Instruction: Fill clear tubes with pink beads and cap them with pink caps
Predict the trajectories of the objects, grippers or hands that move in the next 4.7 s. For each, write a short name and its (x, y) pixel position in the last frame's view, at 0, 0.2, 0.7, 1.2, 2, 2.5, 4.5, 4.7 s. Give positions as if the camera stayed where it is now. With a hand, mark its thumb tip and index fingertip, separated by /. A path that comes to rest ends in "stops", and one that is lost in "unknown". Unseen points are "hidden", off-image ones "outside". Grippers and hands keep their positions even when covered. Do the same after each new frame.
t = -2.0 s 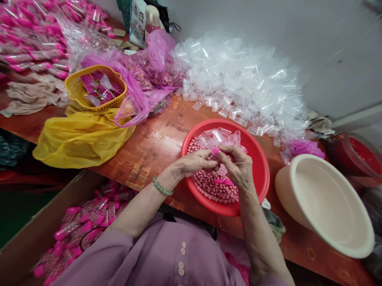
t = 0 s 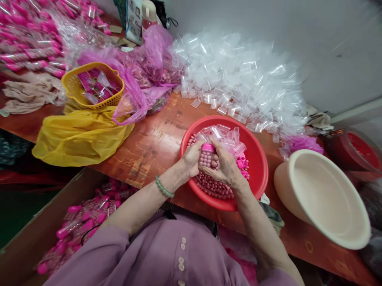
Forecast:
clear plastic tube for pink beads: (206, 159) (207, 159) (220, 158) (212, 158) hidden hidden hidden hidden
pink cap: (208, 147) (209, 149) (223, 146) (218, 147) hidden hidden hidden hidden
left hand: (205, 143)/(219, 148) (205, 142)/(222, 148) (203, 133)/(216, 153) (212, 130)/(229, 151) unknown
right hand: (200, 166)/(206, 138) (200, 168)/(206, 142) (208, 162)/(228, 139) (203, 165)/(217, 140) (224, 159)/(222, 153) (220, 170)/(222, 164) (193, 160)/(192, 159) (198, 157)/(198, 155)

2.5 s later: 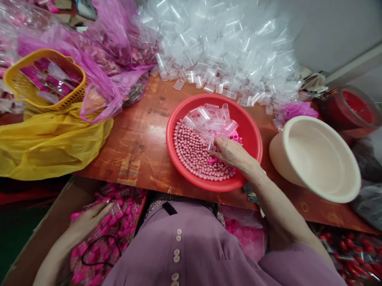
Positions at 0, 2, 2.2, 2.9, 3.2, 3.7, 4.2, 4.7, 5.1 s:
clear plastic tube for pink beads: hidden hidden (189, 133) (200, 139) (201, 143) (200, 144) (204, 145) (200, 144) (198, 142)
left hand: (121, 202)/(120, 202) (189, 133)/(195, 123) (192, 134)/(190, 117) (202, 144)/(206, 128) (205, 144)/(203, 139) (206, 151)/(204, 141) (215, 153)/(208, 147) (213, 149)/(209, 144) (212, 146)/(207, 141)
right hand: (212, 153)/(215, 147) (184, 148)/(182, 147) (187, 145)/(188, 142) (195, 145)/(192, 137) (200, 149)/(195, 149) (218, 153)/(212, 153) (215, 153)/(214, 151) (211, 154)/(211, 152) (205, 152)/(208, 145)

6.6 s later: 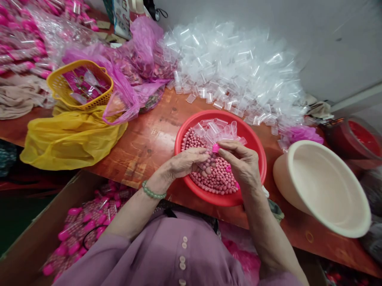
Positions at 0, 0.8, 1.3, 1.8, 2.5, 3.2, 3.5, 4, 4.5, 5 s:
clear plastic tube for pink beads: (208, 161) (207, 161) (207, 156) (205, 154) (208, 156) (206, 158) (204, 159) (157, 181) hidden hidden
pink cap: (215, 149) (222, 151) (214, 146) (209, 146) (208, 146) (208, 148) (205, 149) (163, 173) hidden hidden
left hand: (213, 157)/(214, 161) (216, 155)/(213, 162) (217, 160)/(220, 154) (214, 154)/(217, 152) (214, 154)/(216, 153) (209, 138)/(210, 148) (204, 140)/(205, 149) (166, 156)/(173, 175) (104, 209)/(102, 214) (190, 153)/(196, 153)
right hand: (218, 150)/(218, 145) (226, 156)/(227, 152) (213, 149)/(217, 144) (198, 165)/(207, 143) (203, 160)/(207, 138) (201, 161)/(206, 139) (198, 160)/(201, 140) (215, 155)/(213, 141) (215, 148)/(213, 149) (213, 143)/(211, 140)

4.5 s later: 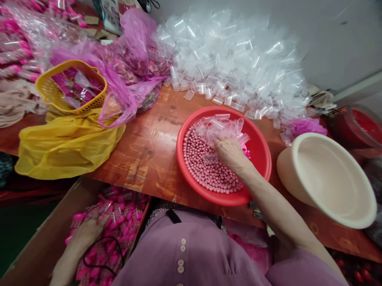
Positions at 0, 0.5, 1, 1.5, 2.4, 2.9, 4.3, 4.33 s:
clear plastic tube for pink beads: hidden (216, 141) (212, 162) (211, 158) (207, 146) (206, 145) (223, 162) (223, 162)
left hand: (109, 213)/(107, 218) (193, 155)/(199, 155) (198, 157)/(203, 156) (212, 184)/(214, 164) (213, 151)/(210, 145) (212, 152)/(209, 145) (239, 175)/(230, 163) (239, 175)/(230, 164)
right hand: (218, 146)/(216, 147) (216, 142)/(213, 139) (214, 169)/(213, 166) (209, 169)/(205, 168) (206, 162)/(200, 156) (242, 156)/(237, 157) (243, 158)/(243, 144) (242, 158)/(244, 144)

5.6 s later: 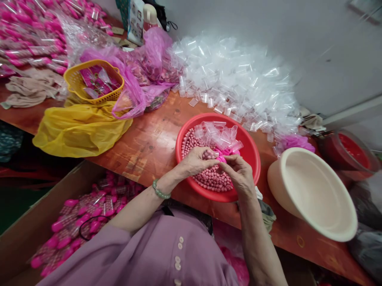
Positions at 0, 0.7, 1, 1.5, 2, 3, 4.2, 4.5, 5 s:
clear plastic tube for pink beads: (209, 156) (213, 158) (212, 158) (210, 156) (211, 158) (202, 161) hidden hidden hidden
pink cap: (221, 159) (225, 154) (233, 151) (215, 148) (212, 149) (205, 150) hidden hidden hidden
clear plastic tube for pink beads: hidden hidden hidden hidden hidden hidden (199, 145) (201, 149) (205, 157)
left hand: (226, 163)/(214, 160) (223, 166)/(220, 162) (223, 164)/(222, 157) (223, 159)/(217, 159) (220, 157)/(217, 157) (205, 144)/(208, 150) (187, 146)/(192, 146) (211, 175)/(199, 144) (216, 186)/(202, 150)
right hand: (219, 163)/(222, 160) (225, 157)/(225, 151) (231, 154)/(234, 148) (217, 151)/(217, 145) (201, 163)/(211, 141) (197, 163)/(202, 141) (195, 148)/(194, 142) (195, 149)/(192, 149) (197, 165)/(195, 164)

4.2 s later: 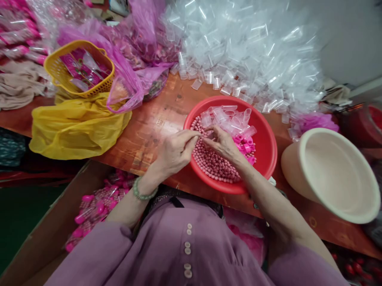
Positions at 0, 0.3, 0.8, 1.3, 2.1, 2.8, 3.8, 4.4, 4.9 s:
clear plastic tube for pink beads: (208, 135) (210, 140) (215, 148) (221, 158) (223, 145) (227, 152) (227, 153) (226, 153) (228, 149)
left hand: (196, 140)/(200, 138) (223, 167)/(207, 134) (229, 178)/(211, 140) (221, 163)/(216, 146) (233, 158)/(231, 151) (233, 164)/(232, 158) (236, 169)/(230, 160) (231, 152)/(227, 152) (241, 163)/(230, 157)
right hand: (203, 139)/(202, 132) (202, 139)/(199, 139) (206, 156)/(203, 155) (213, 156)/(216, 158) (229, 146)/(221, 146) (231, 161)/(230, 148) (227, 164)/(229, 154) (246, 141)/(238, 145) (255, 136)/(252, 142)

